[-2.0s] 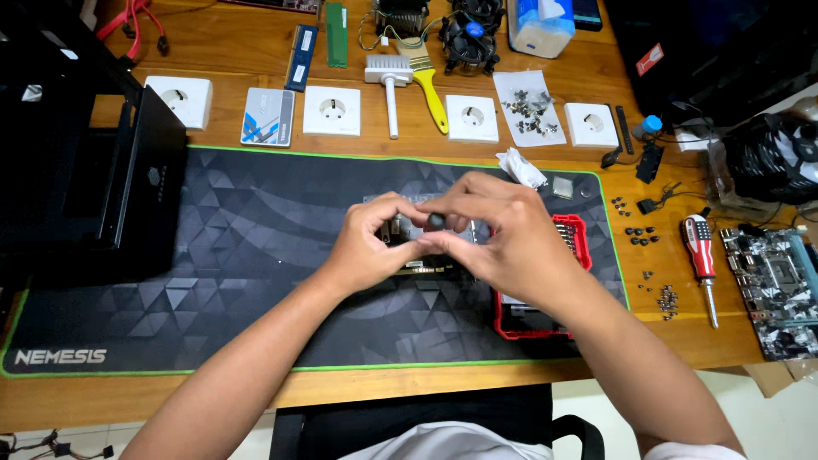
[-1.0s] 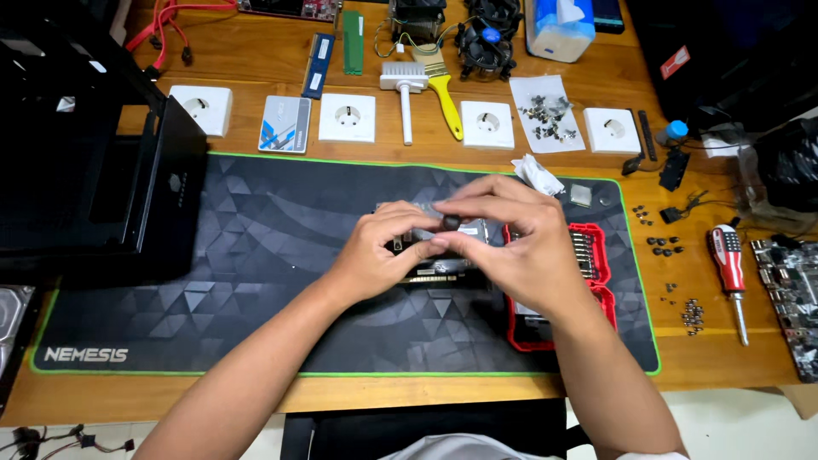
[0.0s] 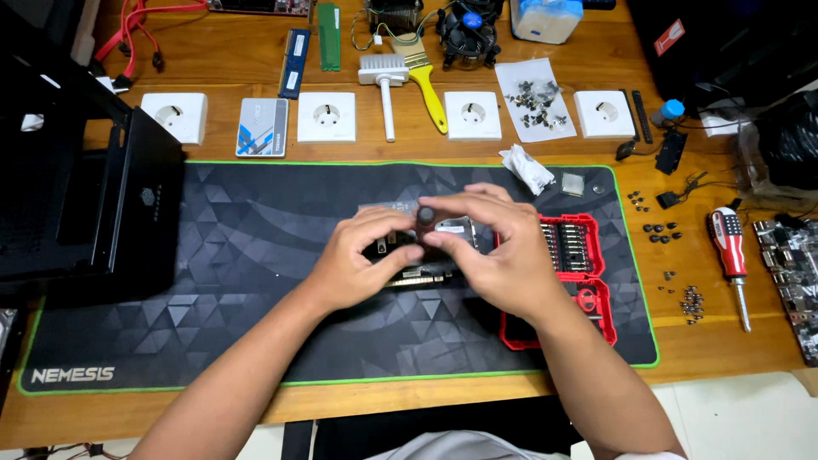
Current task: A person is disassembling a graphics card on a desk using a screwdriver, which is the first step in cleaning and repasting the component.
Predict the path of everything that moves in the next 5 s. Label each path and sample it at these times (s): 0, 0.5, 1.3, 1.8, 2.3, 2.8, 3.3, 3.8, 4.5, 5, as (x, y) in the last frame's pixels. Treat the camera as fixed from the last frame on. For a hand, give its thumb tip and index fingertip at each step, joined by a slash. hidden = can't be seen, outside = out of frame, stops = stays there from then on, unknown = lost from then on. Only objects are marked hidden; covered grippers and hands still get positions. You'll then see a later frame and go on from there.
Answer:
black and red precision screwdriver: (424, 222) (421, 229) (428, 229) (428, 241) (431, 241) (430, 244) (427, 247) (427, 247) (426, 234) (365, 178)
left hand: (421, 248)/(417, 234) (425, 252)/(420, 240) (426, 254)/(422, 237) (430, 258)/(430, 239) (431, 258)/(429, 245) (431, 257)/(427, 243) (433, 260)/(430, 246) (433, 259)/(430, 244) (426, 256)/(422, 243) (394, 213)/(396, 204)
right hand: (423, 236)/(422, 205) (423, 244)/(419, 211) (420, 243)/(414, 217) (442, 250)/(438, 246) (445, 251)/(442, 255) (450, 252)/(443, 258) (452, 255)/(435, 262) (449, 259)/(436, 254) (445, 247)/(408, 220) (440, 257)/(434, 248)

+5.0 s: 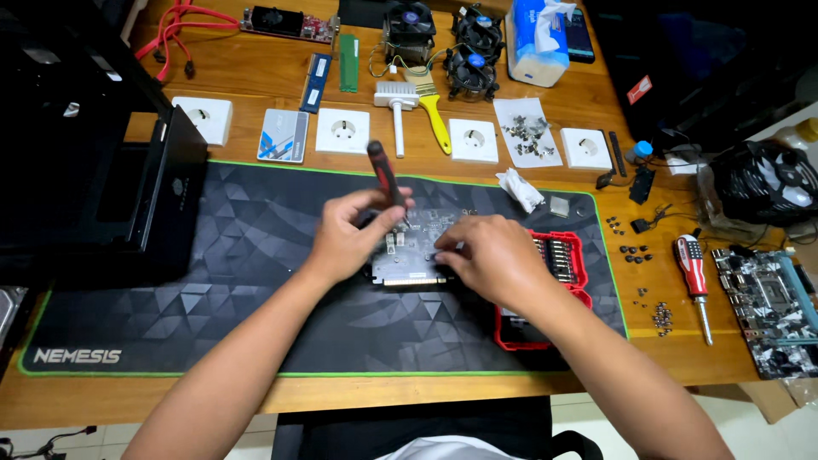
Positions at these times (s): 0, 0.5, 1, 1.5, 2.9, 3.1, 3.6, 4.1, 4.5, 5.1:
black and red precision screwdriver: (387, 180) (343, 149) (286, 130) (289, 132) (416, 231) (413, 229) (409, 227) (409, 225) (405, 221) (401, 226)
left hand: (411, 213)/(412, 206) (371, 177)/(373, 159) (320, 152)/(320, 136) (323, 155)/(319, 136) (406, 250)/(419, 242) (405, 250)/(417, 242) (402, 250)/(415, 243) (402, 250)/(414, 242) (397, 248)/(410, 244) (395, 252)/(397, 246)
right hand: (446, 257)/(441, 249) (435, 263)/(432, 259) (356, 251)/(361, 249) (325, 255)/(328, 255) (415, 241)/(418, 219) (413, 238)/(415, 219) (408, 236)/(409, 214) (407, 236)/(407, 213) (399, 235)/(405, 216) (387, 240)/(399, 216)

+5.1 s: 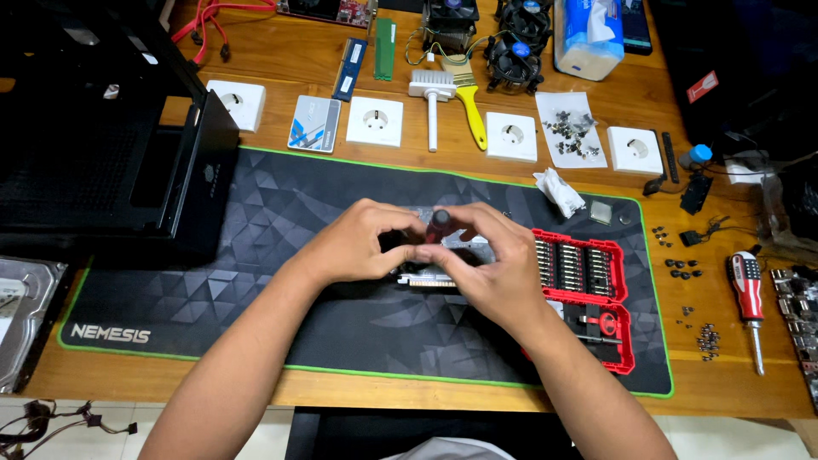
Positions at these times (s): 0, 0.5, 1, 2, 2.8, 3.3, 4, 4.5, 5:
black and red precision screwdriver: (436, 229) (431, 230) (434, 243) (432, 235) (436, 239) (435, 246) stops
right hand: (421, 244)/(435, 220) (433, 246)/(430, 207) (439, 233)/(427, 238) (432, 240)/(422, 232) (434, 247)/(426, 238) (448, 243)/(442, 252) (449, 243)/(442, 243) (450, 251)/(434, 246) (452, 245)/(444, 244)

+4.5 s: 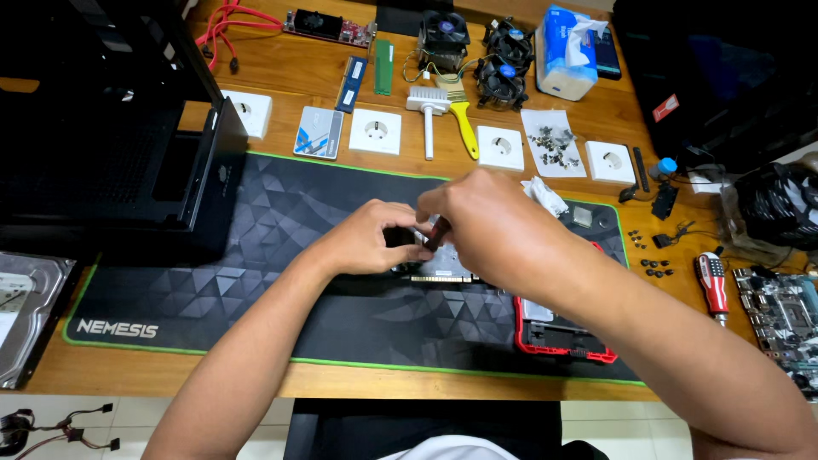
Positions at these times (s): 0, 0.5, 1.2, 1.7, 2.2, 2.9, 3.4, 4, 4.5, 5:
black and red precision screwdriver: (437, 234) (434, 237) (423, 212) (335, 126) (312, 117) (320, 123) (422, 185) (431, 193) (426, 198) (423, 200)
tiny silver screw: hidden hidden hidden (418, 257) (354, 245) (347, 244) hidden hidden hidden hidden
left hand: (433, 254)/(436, 242) (434, 256)/(439, 242) (430, 242)/(431, 230) (368, 154)/(369, 135) (341, 137)/(342, 120) (353, 141)/(351, 123) (436, 208)/(429, 191) (431, 219)/(436, 206) (425, 220)/(433, 212) (420, 219)/(429, 216)
right hand: (450, 237)/(436, 233) (452, 231)/(445, 231) (451, 246)/(446, 234) (424, 259)/(420, 253) (363, 245)/(359, 242) (372, 241)/(367, 233) (460, 207)/(466, 168) (421, 194)/(420, 162) (418, 195)/(414, 172) (410, 205)/(413, 183)

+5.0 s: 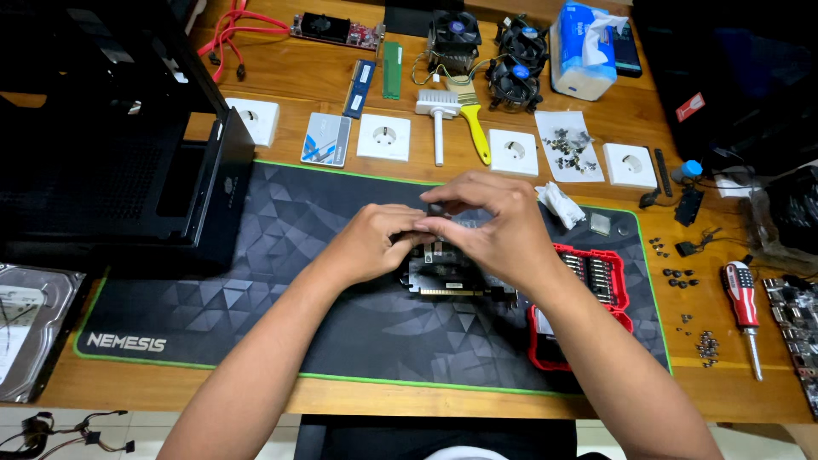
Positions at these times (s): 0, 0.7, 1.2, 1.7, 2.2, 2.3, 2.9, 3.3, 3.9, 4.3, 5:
black and red precision screwdriver: (433, 215) (432, 215) (437, 215) (432, 213) (435, 217) (437, 213) (438, 223) (437, 225) (434, 216) (422, 209) (415, 202)
left hand: (431, 232)/(440, 229) (430, 235)/(438, 230) (434, 233)/(435, 225) (440, 232)/(435, 217) (437, 228)/(441, 217) (436, 227)/(438, 218) (439, 237)/(439, 216) (440, 234)/(439, 216) (438, 235)/(435, 220) (434, 232)/(434, 221) (432, 222)/(432, 202)
right hand: (419, 223)/(423, 200) (420, 218)/(417, 197) (431, 223)/(415, 206) (432, 214)/(418, 197) (440, 217)/(414, 208) (433, 223)/(416, 206) (439, 226)/(419, 223) (440, 223)/(421, 221) (428, 227)/(417, 214) (435, 228)/(416, 201) (434, 244)/(432, 240)

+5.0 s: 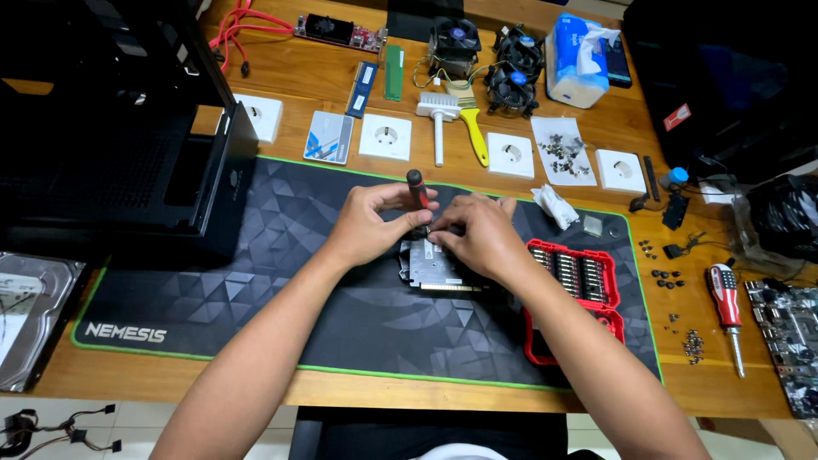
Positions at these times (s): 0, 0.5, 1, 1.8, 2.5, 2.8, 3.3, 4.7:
black and red precision screwdriver: (419, 195) (349, 146) (347, 145) (340, 142) (332, 140) (333, 140) (426, 192) (486, 204)
tiny silver screw: (428, 234) (432, 209) (430, 194) (411, 203) (361, 240) stops
left hand: (435, 216)/(435, 196) (373, 156)/(369, 136) (368, 153)/(361, 134) (362, 150)/(355, 130) (352, 145)/(345, 125) (351, 145)/(346, 126) (444, 205)/(440, 182) (475, 219)/(486, 200)
right hand: (435, 239)/(432, 235) (438, 208)/(434, 204) (433, 193)/(433, 187) (410, 210)/(411, 204) (361, 242)/(360, 242) (377, 227)/(372, 227) (490, 207)/(492, 190) (486, 213)/(490, 191)

